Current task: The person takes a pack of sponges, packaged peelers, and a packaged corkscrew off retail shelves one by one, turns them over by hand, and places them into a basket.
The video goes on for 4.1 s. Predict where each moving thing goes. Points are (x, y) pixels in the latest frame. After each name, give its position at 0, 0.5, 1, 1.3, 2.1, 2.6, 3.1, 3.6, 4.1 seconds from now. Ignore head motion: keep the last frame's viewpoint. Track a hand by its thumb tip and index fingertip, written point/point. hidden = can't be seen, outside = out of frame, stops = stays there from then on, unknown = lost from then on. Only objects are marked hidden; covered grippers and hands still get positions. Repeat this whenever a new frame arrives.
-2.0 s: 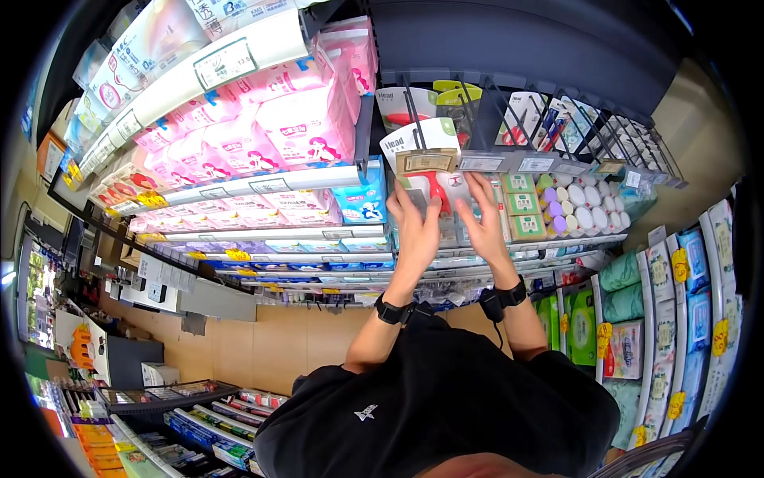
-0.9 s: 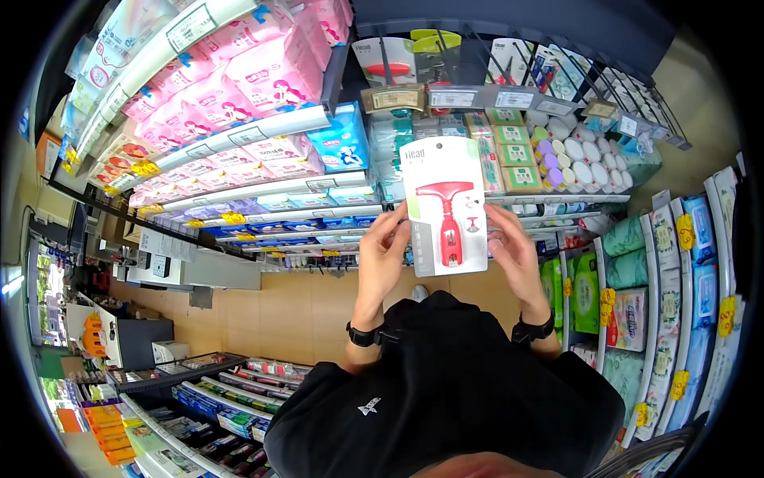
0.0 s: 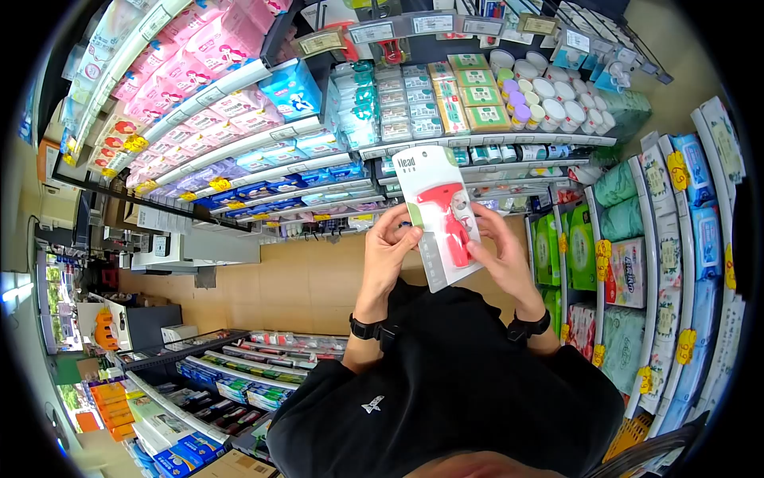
red peeler on white card: (439, 215) (443, 244) (446, 231) (449, 225) (452, 226) (452, 226) (453, 227) (456, 248) (510, 269)
left hand: (418, 228)/(413, 203) (448, 251)/(439, 218) (416, 233)/(414, 212) (411, 230)/(410, 207) (415, 235)/(417, 217) (415, 235)/(417, 220) (418, 235)/(422, 218) (459, 257)/(455, 228) (495, 267)/(493, 247)
right hand: (470, 245)/(474, 208) (445, 286)/(447, 238) (478, 260)/(475, 233) (489, 249)/(484, 232) (491, 248)/(488, 232) (492, 249)/(491, 227) (487, 250)/(492, 223) (473, 278)/(461, 250) (524, 290)/(516, 276)

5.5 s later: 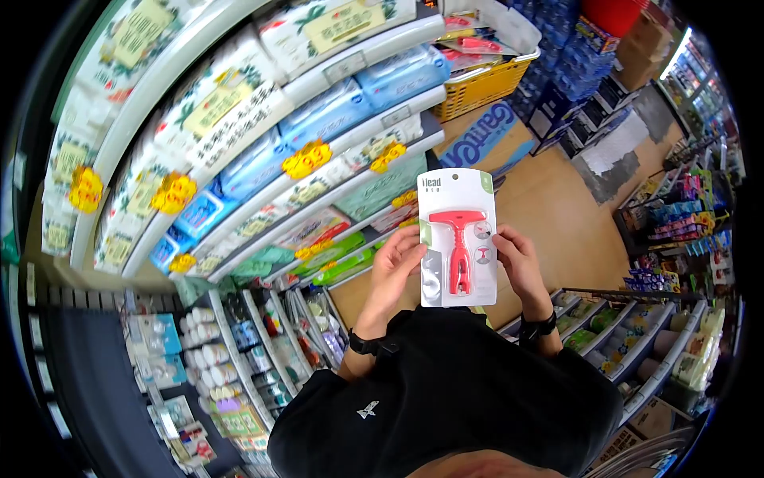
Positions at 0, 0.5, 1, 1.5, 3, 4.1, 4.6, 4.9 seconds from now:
red peeler on white card: (457, 237) (501, 171) (511, 112) (481, 27) (480, 35) (479, 36) (467, 46) (467, 46)
red peeler on white card: (460, 22) (460, 22) (460, 22) (460, 22) (460, 22) (460, 22) (439, 13) (427, 16)
left hand: (422, 247)/(422, 229) (458, 189)/(462, 184) (467, 139)/(474, 138) (494, 100)/(499, 102) unknown
right hand: (494, 238)/(487, 240) (537, 176)/(529, 176) (544, 120)/(536, 117) (506, 33)/(501, 33) (495, 39)/(489, 48) (499, 41)/(494, 46) (462, 9)/(457, 13) (449, 13)/(444, 16)

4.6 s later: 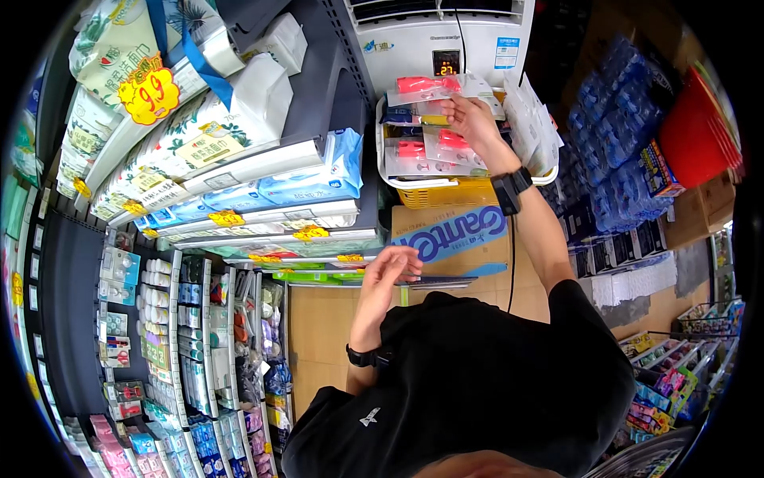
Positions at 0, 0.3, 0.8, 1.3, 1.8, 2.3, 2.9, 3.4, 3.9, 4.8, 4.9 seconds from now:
left hand: (403, 256)/(415, 253) (392, 259)/(403, 255) (397, 256)/(408, 253) (292, 314)/(295, 301) (225, 414)/(223, 404) (200, 453)/(199, 446) (178, 446)/(177, 440) (147, 425)/(146, 424) (131, 415)/(130, 419) stops
right hand: (456, 94)/(448, 98) (448, 91)/(442, 94) (458, 120)/(446, 125) (338, 284)/(326, 287) (225, 385)/(221, 384) (190, 425)/(191, 426) (165, 418)/(168, 421) (142, 414)/(145, 416) (132, 415)/(132, 415) (133, 406)/(126, 397) (134, 406)/(127, 398)

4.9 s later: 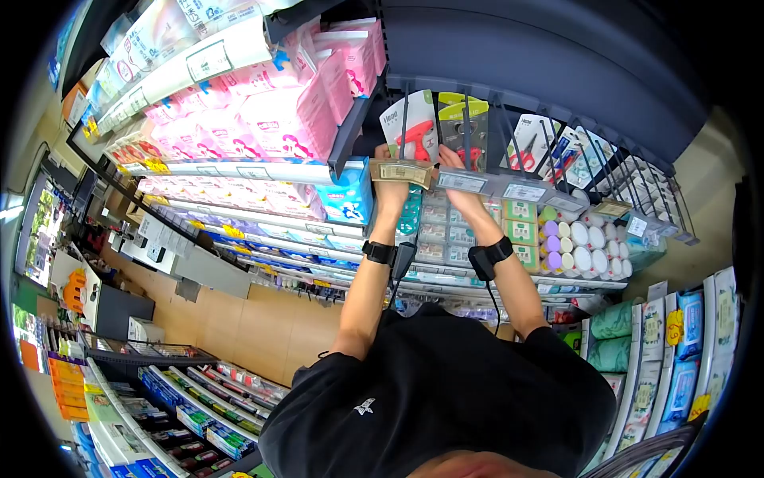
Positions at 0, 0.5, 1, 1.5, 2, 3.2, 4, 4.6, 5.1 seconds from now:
red peeler on white card: (411, 133) (410, 155) (413, 193) (411, 243) (445, 291) (494, 388) (559, 417) (572, 448) outside
left hand: (407, 153)/(397, 149) (393, 176)/(394, 168) (389, 208)/(391, 199) (381, 261)/(383, 245) (409, 302)/(418, 289) (477, 406)/(475, 379) (542, 435)/(546, 420) (556, 467)/(559, 454) outside
right hand: (432, 173)/(441, 147) (438, 179)/(442, 162) (451, 207)/(447, 196) (457, 259)/(451, 247) (486, 315)/(485, 300) (513, 417)/(512, 400) (582, 436)/(587, 420) (591, 462)/(596, 449) outside

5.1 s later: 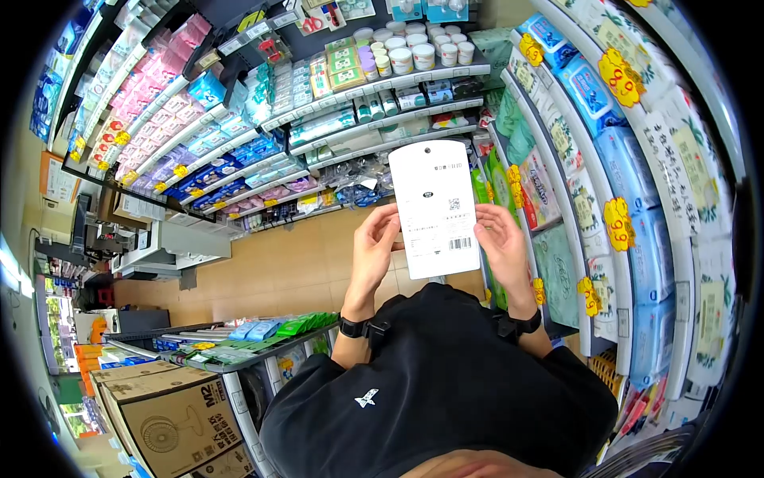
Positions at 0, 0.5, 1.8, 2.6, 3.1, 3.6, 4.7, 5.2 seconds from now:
red peeler on white card: (434, 209) (423, 308) (596, 449) (638, 422) stops
left hand: (399, 216)/(404, 206) (413, 323)/(411, 296) (591, 459)/(603, 436) (643, 422)/(653, 405) (635, 425)/(654, 401) (631, 426)/(652, 404) (509, 438)/(513, 404) (355, 431)/(340, 402)
right hand: (475, 227)/(477, 207) (437, 335)/(443, 313) (592, 477)/(596, 471) (627, 449)/(628, 441) (617, 454)/(619, 442) (614, 454)/(617, 440) (566, 448)/(558, 423) (461, 443)/(442, 415)

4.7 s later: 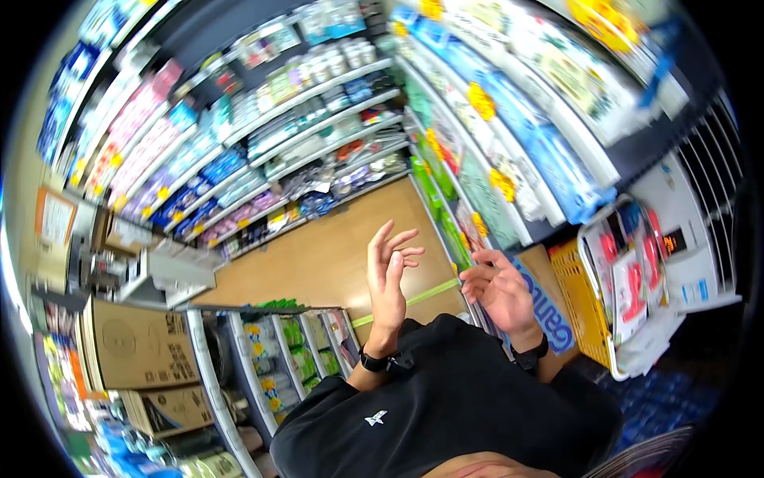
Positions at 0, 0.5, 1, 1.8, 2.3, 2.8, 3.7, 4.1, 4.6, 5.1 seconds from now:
red corkscrew on gray and green card: (223, 75) (223, 75) (223, 75) (223, 75) (223, 75) (223, 75) (225, 78) (226, 87) (219, 93) (217, 100)
left hand: (396, 251)/(393, 223) (264, 282)/(257, 263) (240, 248)/(239, 234) (235, 150)/(236, 147) (209, 118)/(211, 115) (217, 93)/(217, 93) (214, 87)/(217, 87) (216, 98)/(219, 98) (211, 102)/(213, 101) (209, 109)/(211, 107)
right hand: (499, 279)/(473, 254) (349, 265)/(331, 249) (303, 218)/(294, 212) (273, 111)/(266, 115) (237, 92)/(234, 93) (230, 84)/(232, 80) (231, 80)/(234, 80) (232, 86)/(234, 86) (226, 90)/(228, 89) (225, 96)/(227, 95)

